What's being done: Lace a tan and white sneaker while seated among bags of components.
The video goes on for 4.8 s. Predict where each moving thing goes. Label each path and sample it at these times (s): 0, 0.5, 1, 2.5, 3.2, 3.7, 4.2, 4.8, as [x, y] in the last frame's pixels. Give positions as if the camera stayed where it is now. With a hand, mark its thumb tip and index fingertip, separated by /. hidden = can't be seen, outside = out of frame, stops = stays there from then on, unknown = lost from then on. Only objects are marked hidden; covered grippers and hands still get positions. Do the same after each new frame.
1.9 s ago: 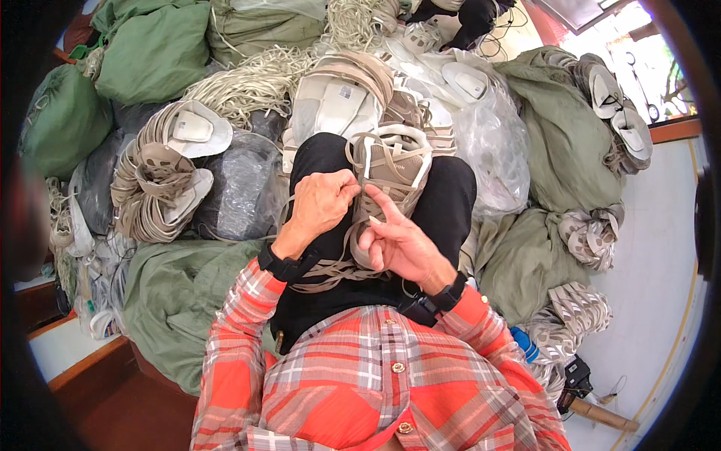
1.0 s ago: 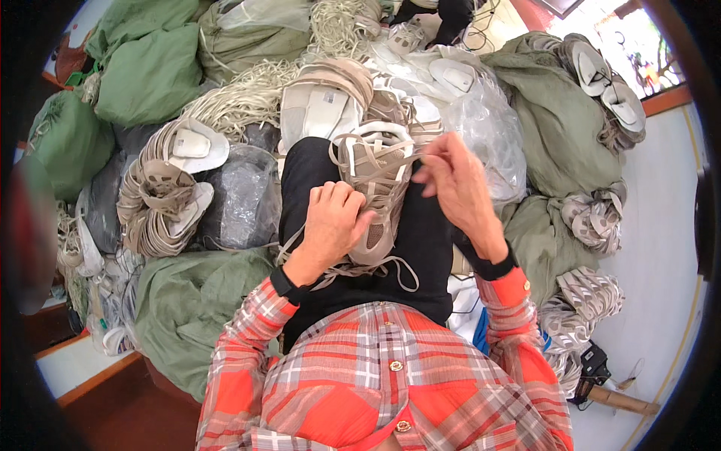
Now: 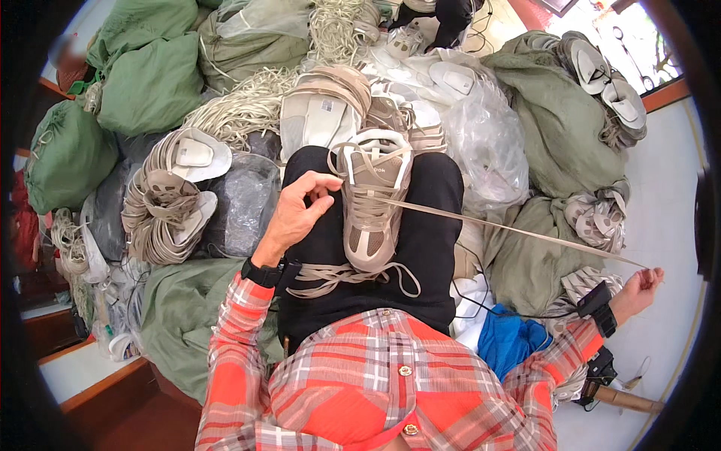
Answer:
flat tan shoelace: [394, 203] [422, 219] [340, 192] [368, 207] [371, 208] [371, 208] [381, 201] [390, 198]
left hand: [336, 203]/[343, 183] [404, 222]/[404, 218] unknown
right hand: [653, 274]/[656, 269] [691, 278]/[691, 269] [614, 163]/[608, 151] [415, 211]/[409, 212] [389, 205]/[390, 199] [384, 199]/[388, 190] [458, 234]/[465, 227] [563, 229]/[561, 235]

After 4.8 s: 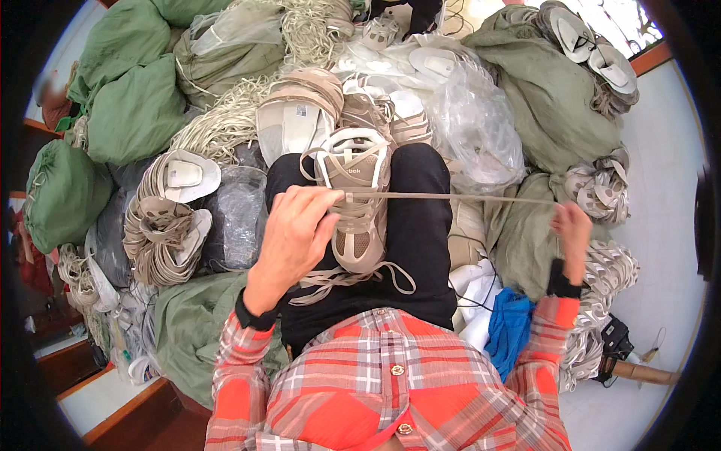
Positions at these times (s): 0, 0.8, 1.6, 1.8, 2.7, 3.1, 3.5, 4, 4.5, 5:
flat tan shoelace: [372, 197] [370, 208] [363, 210] [363, 209] [330, 192] [345, 208] [339, 211] [339, 210] [342, 198] [342, 197]
left hand: [337, 223]/[341, 203] [358, 204]/[357, 190] [363, 185]/[360, 186] [343, 185]/[345, 176] [61, 220]/[63, 224] [207, 181]/[212, 175] [319, 193]/[319, 195] [320, 191]/[322, 198] [300, 200]/[305, 218] [272, 210]/[271, 205]
right hand: [559, 207]/[558, 213] [388, 200]/[388, 199] [383, 199]/[386, 197] [386, 200]/[391, 196] [375, 181]/[374, 173] [316, 267]/[318, 259] [346, 200]/[344, 182] [342, 190]/[338, 183] [375, 172]/[378, 162] [448, 126]/[444, 128]

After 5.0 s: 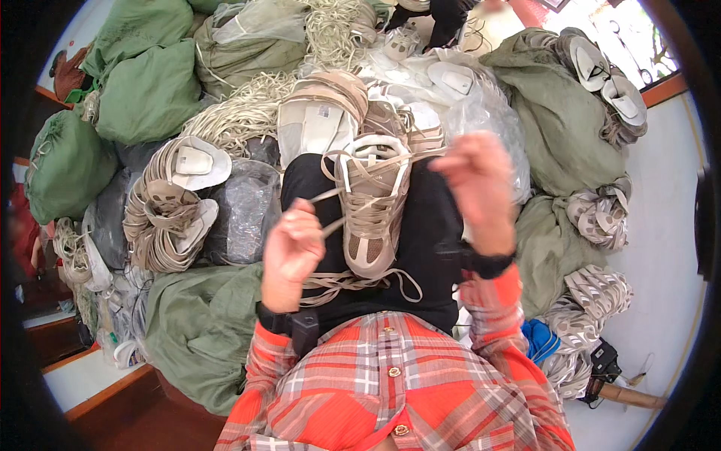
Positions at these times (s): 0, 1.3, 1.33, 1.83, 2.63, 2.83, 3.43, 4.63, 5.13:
flat tan shoelace: [367, 201] [386, 210] [385, 209] [385, 208] [367, 206] [361, 206] [369, 203] [377, 196] [381, 201]
left hand: [291, 206]/[291, 201] [355, 194]/[358, 187] [354, 198]/[357, 191] [386, 184]/[388, 179] [361, 146]/[360, 140] [364, 157]/[359, 155] [327, 178]/[335, 179] [262, 176]/[258, 174] [309, 185]/[312, 178]
right hand: [477, 145]/[473, 147] [418, 200]/[416, 197] [416, 200]/[414, 197] [411, 196]/[410, 193] [372, 217]/[388, 213] [380, 212]/[388, 203] [413, 261]/[414, 257] [414, 195]/[420, 208] [406, 214]/[415, 220]

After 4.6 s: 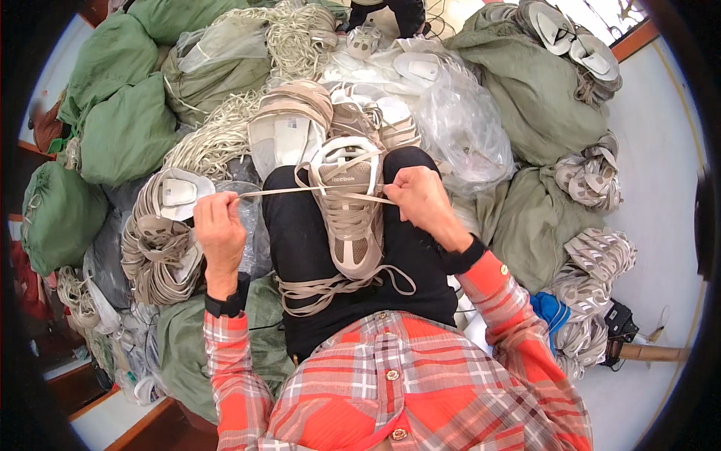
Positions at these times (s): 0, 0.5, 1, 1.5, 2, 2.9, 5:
tan and white sneaker upper: [350, 206] [350, 206] [351, 206] [339, 216] [359, 207] [261, 162] [263, 150]
flat tan shoelace: [349, 198] [350, 202] [352, 208] [347, 232] [361, 217] hidden hidden
bunch of tan shoelaces: [324, 289] [324, 289] [324, 289] [324, 289] [324, 289] [324, 289] [276, 289]
left hand: [237, 199]/[233, 198] [278, 200]/[278, 193] [359, 161]/[350, 158] [342, 199]/[340, 193] [267, 158]/[247, 154] [248, 130]/[254, 128] [52, 302]/[51, 292]
right hand: [387, 191]/[395, 202] [379, 210]/[390, 215] [369, 169]/[369, 162] [350, 188]/[349, 181] [367, 163]/[364, 153] [258, 111]/[263, 112] [490, 244]/[488, 250]

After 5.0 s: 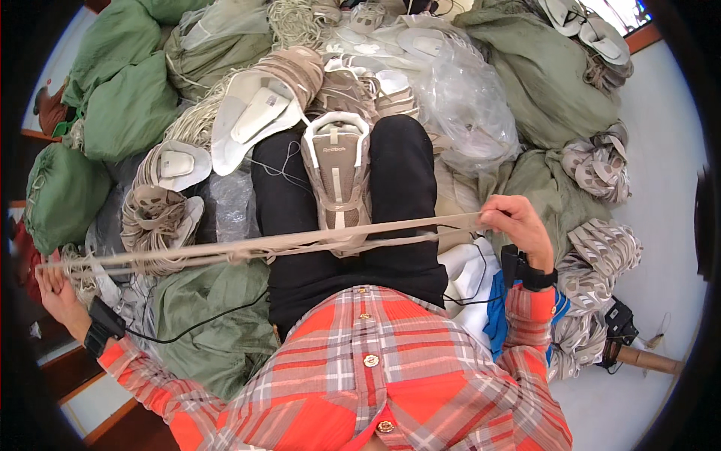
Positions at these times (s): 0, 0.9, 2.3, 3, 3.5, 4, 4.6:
flat tan shoelace: [270, 241] [353, 257] [345, 206] [341, 201] [332, 205] [343, 200] [360, 205]
bunch of tan shoelaces: [265, 254] [357, 255] stops
left hand: [51, 265]/[50, 256] [142, 257]/[139, 251] [336, 211]/[334, 198] [244, 192]/[243, 190] [114, 226]/[116, 223] [157, 228]/[161, 212] [321, 199]/[324, 201]
right hand: [486, 219]/[484, 226] [451, 197]/[448, 193] [366, 209]/[357, 196] [402, 234]/[396, 213] [546, 240]/[540, 209] [505, 227]/[494, 209] [515, 177]/[494, 139]

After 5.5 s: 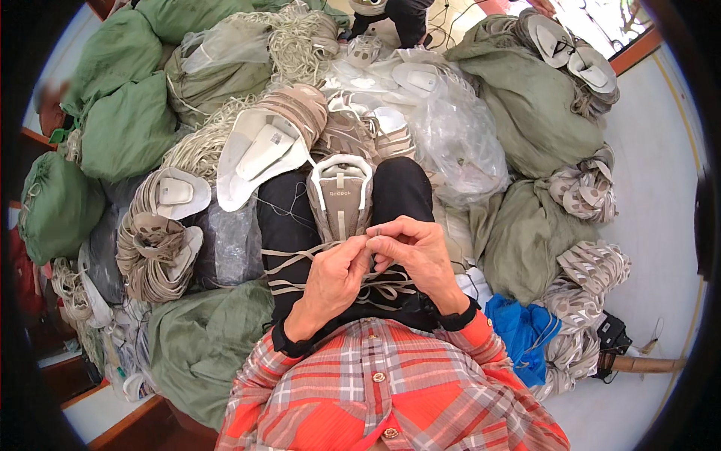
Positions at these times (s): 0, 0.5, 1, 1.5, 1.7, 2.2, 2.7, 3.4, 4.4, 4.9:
flat tan shoelace: [344, 244] [359, 251] [347, 269] [349, 247] [347, 262] [346, 248] [357, 246] [358, 246] [358, 245] [363, 247]
left hand: [371, 249]/[373, 241] [361, 257]/[364, 249] [317, 236]/[318, 224] [348, 237]/[341, 237] [314, 233]/[325, 253] [203, 291]/[212, 297] [351, 250]/[356, 235] [348, 232]/[342, 233] [351, 234]/[346, 241] [355, 238]/[351, 235]

